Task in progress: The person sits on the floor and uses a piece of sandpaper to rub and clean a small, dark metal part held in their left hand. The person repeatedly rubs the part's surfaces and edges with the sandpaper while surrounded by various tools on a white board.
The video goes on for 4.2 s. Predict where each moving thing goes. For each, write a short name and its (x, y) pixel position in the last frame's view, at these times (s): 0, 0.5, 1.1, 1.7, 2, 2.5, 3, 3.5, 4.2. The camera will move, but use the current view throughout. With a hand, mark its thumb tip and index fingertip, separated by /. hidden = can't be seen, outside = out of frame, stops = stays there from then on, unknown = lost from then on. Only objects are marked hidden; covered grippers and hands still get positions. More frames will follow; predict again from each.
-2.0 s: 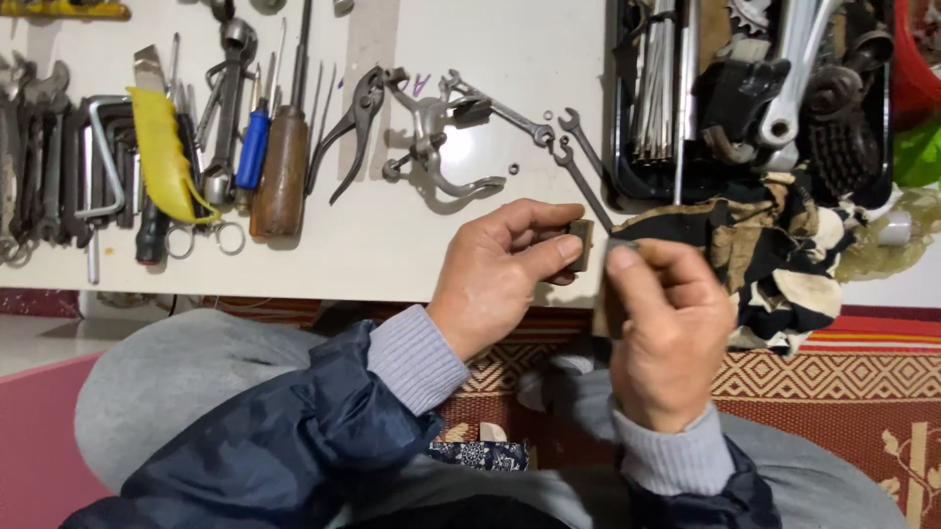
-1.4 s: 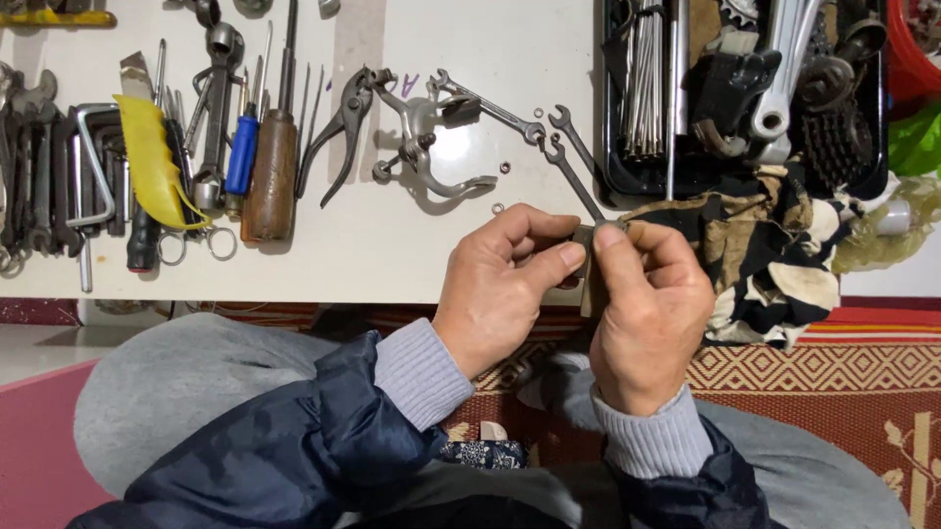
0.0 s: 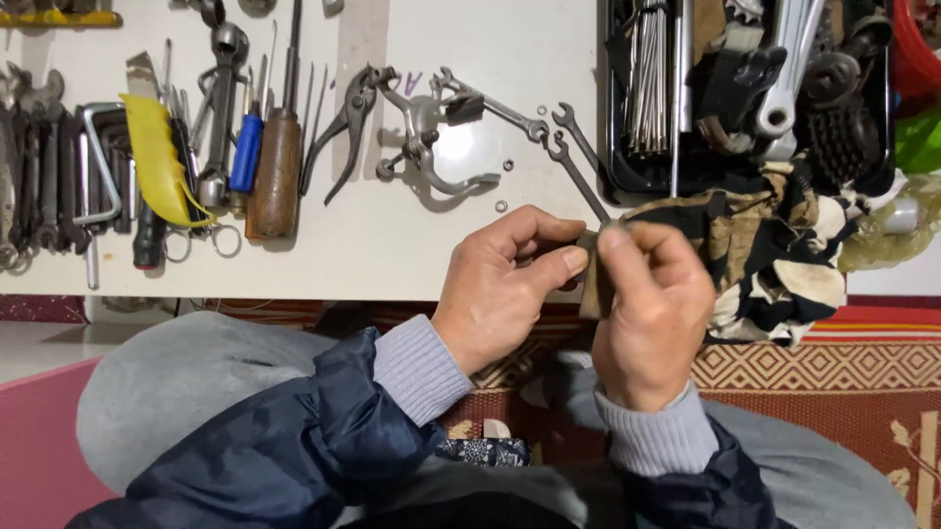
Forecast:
folded piece of sandpaper: (595, 276) (585, 290) (590, 286) (590, 288) (595, 286) (624, 261) (589, 289) (581, 291) (589, 278)
right hand: (607, 226)/(614, 226) (611, 222)/(615, 220) (598, 246)/(604, 243) (600, 248)/(606, 245) (595, 245)/(601, 243) (649, 218)/(658, 215) (590, 244)/(603, 246) (593, 248)/(604, 250) (609, 232)/(618, 235)

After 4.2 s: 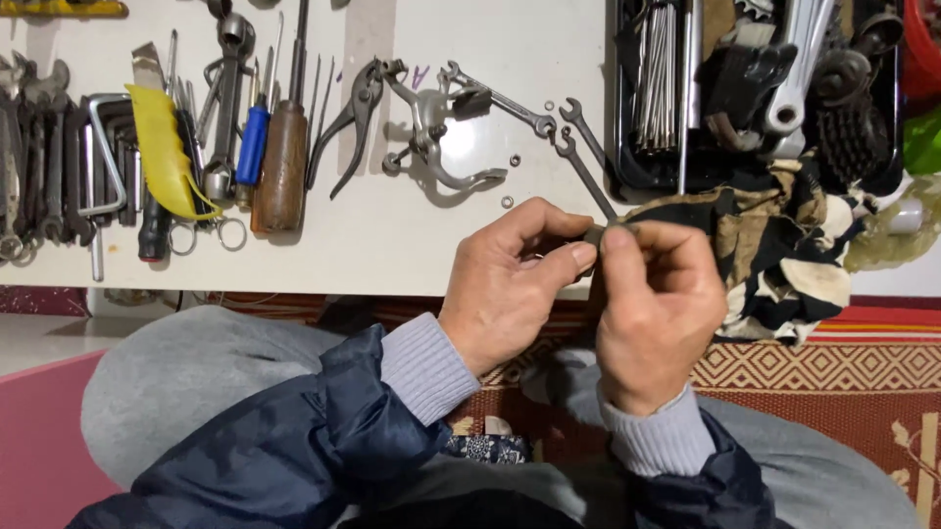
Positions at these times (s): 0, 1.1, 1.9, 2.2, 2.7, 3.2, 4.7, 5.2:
small dark metal brake pad: (591, 244) (591, 242) (576, 239) (582, 237) (584, 247) (579, 247) (579, 239) (574, 235)
folded piece of sandpaper: (597, 275) (593, 288) (586, 292) (588, 287) (598, 273) (594, 275) (602, 280) (589, 285)
left hand: (590, 241)/(587, 219) (587, 242)/(586, 219) (568, 235)/(571, 216) (571, 231)/(572, 212) (578, 243)/(584, 225) (574, 244)/(576, 227) (577, 234)/(576, 206) (577, 233)/(572, 204)
right hand: (618, 228)/(627, 231) (606, 248)/(616, 247) (590, 252)/(606, 248) (599, 249)/(617, 242) (608, 223)/(624, 216) (600, 224)/(617, 219) (610, 237)/(624, 233) (598, 236)/(613, 235)

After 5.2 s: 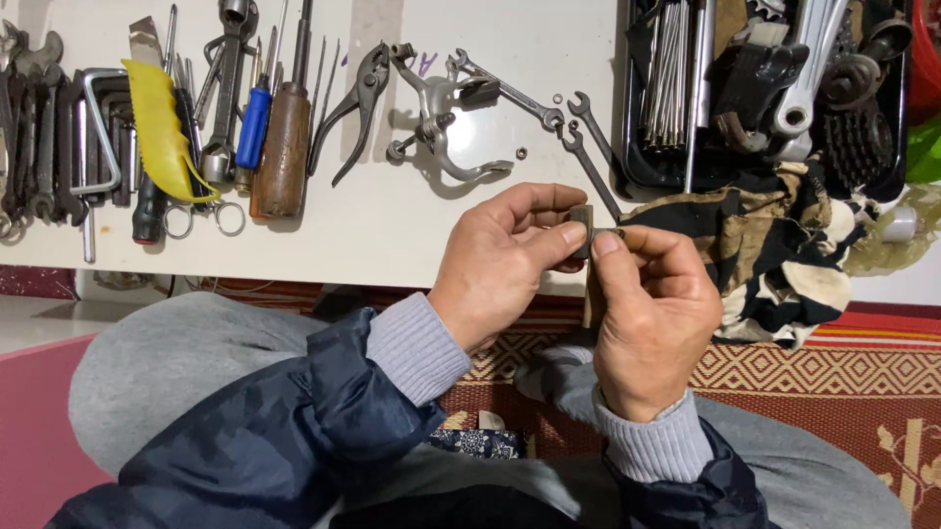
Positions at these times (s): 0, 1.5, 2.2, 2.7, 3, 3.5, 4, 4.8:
small dark metal brake pad: (579, 231) (585, 232) (572, 216) (582, 228) (589, 226) (596, 223) (600, 233) (585, 235)
folded piece of sandpaper: (594, 282) (598, 274) (618, 264) (595, 273) (600, 273) (608, 268) (610, 271) (615, 279)
left hand: (583, 229)/(579, 199) (588, 231)/(586, 198) (565, 212)/(571, 184) (579, 227)/(579, 192) (588, 229)/(589, 192) (591, 233)/(593, 193) (604, 250)/(598, 207) (591, 243)/(596, 216)
right hand: (604, 233)/(620, 232) (603, 225)/(621, 221) (631, 216)/(645, 209) (598, 231)/(614, 227) (603, 224)/(621, 220) (618, 224)/(622, 220) (624, 226)/(623, 221) (626, 230)/(633, 225)

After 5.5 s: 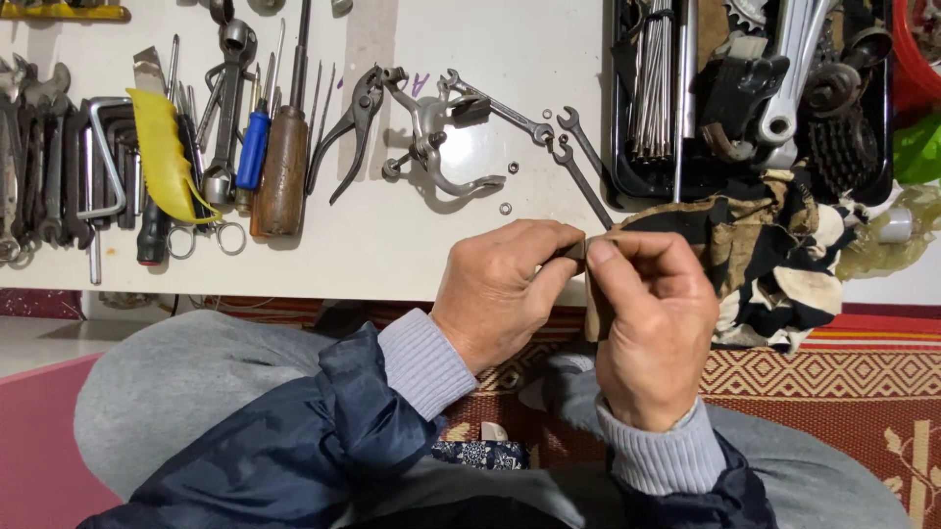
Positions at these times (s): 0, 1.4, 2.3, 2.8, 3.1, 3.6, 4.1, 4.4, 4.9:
small dark metal brake pad: (572, 251) (582, 260) (586, 270) (579, 264) (573, 261) (577, 259) (580, 261) (572, 254) (574, 250)
left hand: (572, 252)/(581, 236) (578, 262)/(590, 248) (583, 268)/(590, 256) (578, 265)/(584, 252) (574, 264)/(579, 249) (572, 264)/(577, 249) (572, 261)/(574, 258) (572, 259)/(572, 249) (567, 254)/(569, 240)
right hand: (589, 249)/(601, 242) (610, 247)/(615, 242) (610, 255)/(615, 253) (602, 250)/(612, 249) (591, 252)/(604, 248) (599, 245)/(610, 245) (604, 231)/(611, 231) (595, 249)/(601, 246) (601, 247)/(611, 252)

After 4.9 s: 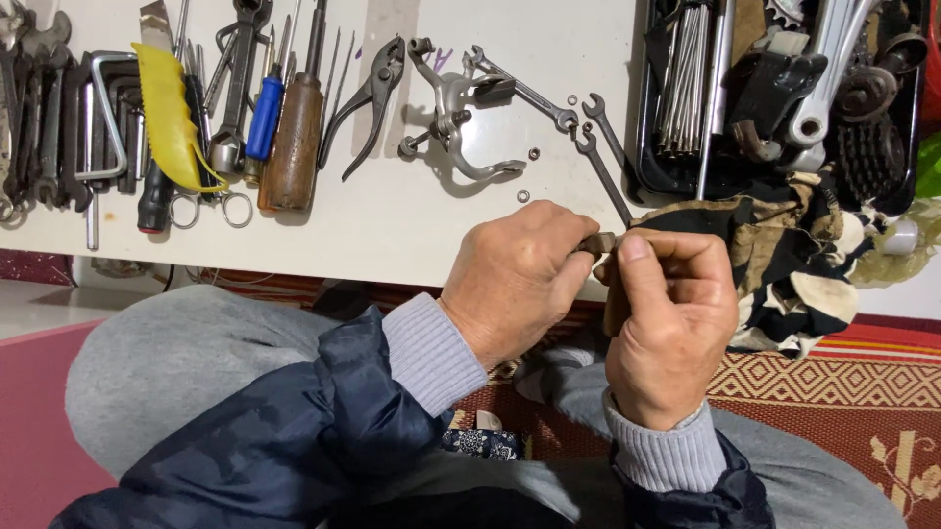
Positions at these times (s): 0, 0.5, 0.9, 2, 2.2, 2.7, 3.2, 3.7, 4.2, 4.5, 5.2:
folded piece of sandpaper: (615, 288) (615, 284) (610, 273) (611, 283) (614, 279) (646, 272) (610, 263) (612, 283) stops
left hand: (590, 248)/(592, 233) (587, 251)/(589, 235) (590, 253)/(583, 252) (587, 257)/(580, 255) (582, 253)/(582, 261) (589, 253)/(590, 237) (592, 255)/(589, 245) (584, 252)/(589, 243) (591, 265)/(586, 244) (582, 266)/(578, 261) (579, 264)/(573, 270)
right hand: (626, 243)/(636, 249) (629, 237)/(634, 243) (624, 231)/(632, 237) (612, 243)/(626, 248) (624, 229)/(636, 235) (665, 220)/(666, 227) (617, 221)/(632, 229) (610, 236)/(626, 241) (636, 231)/(647, 236) (605, 236)/(622, 237) (602, 233)/(618, 235)

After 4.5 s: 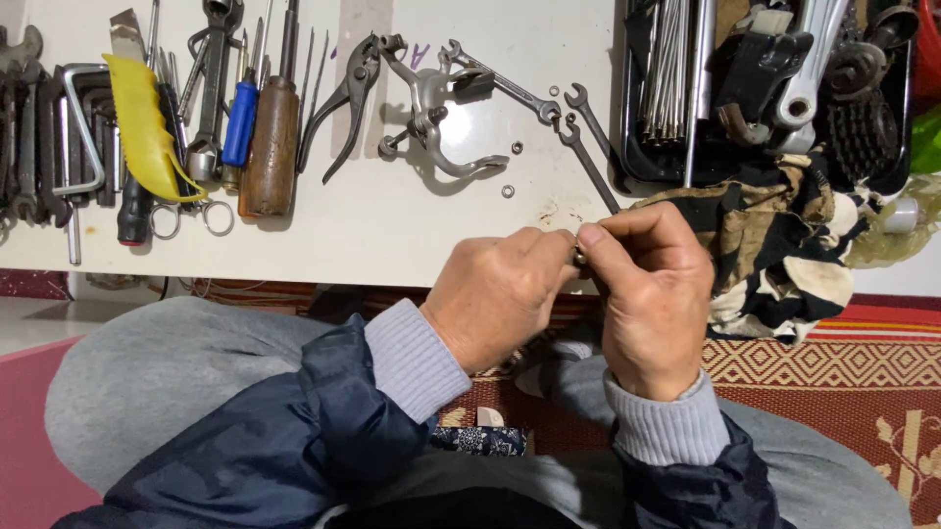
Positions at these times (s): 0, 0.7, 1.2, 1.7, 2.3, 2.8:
folded piece of sandpaper: (597, 273) (595, 272) (608, 275) (603, 271) (602, 262) (627, 255)
left hand: (566, 258)/(561, 254) (564, 257)/(558, 263) (577, 254)/(575, 228) (565, 248)/(574, 228) (576, 259)/(587, 246) (571, 242)/(577, 216)
right hand: (587, 227)/(605, 227) (586, 224)/(602, 225) (613, 229)/(621, 226) (595, 234)/(606, 225) (604, 222)/(618, 210) (642, 215)/(648, 202)

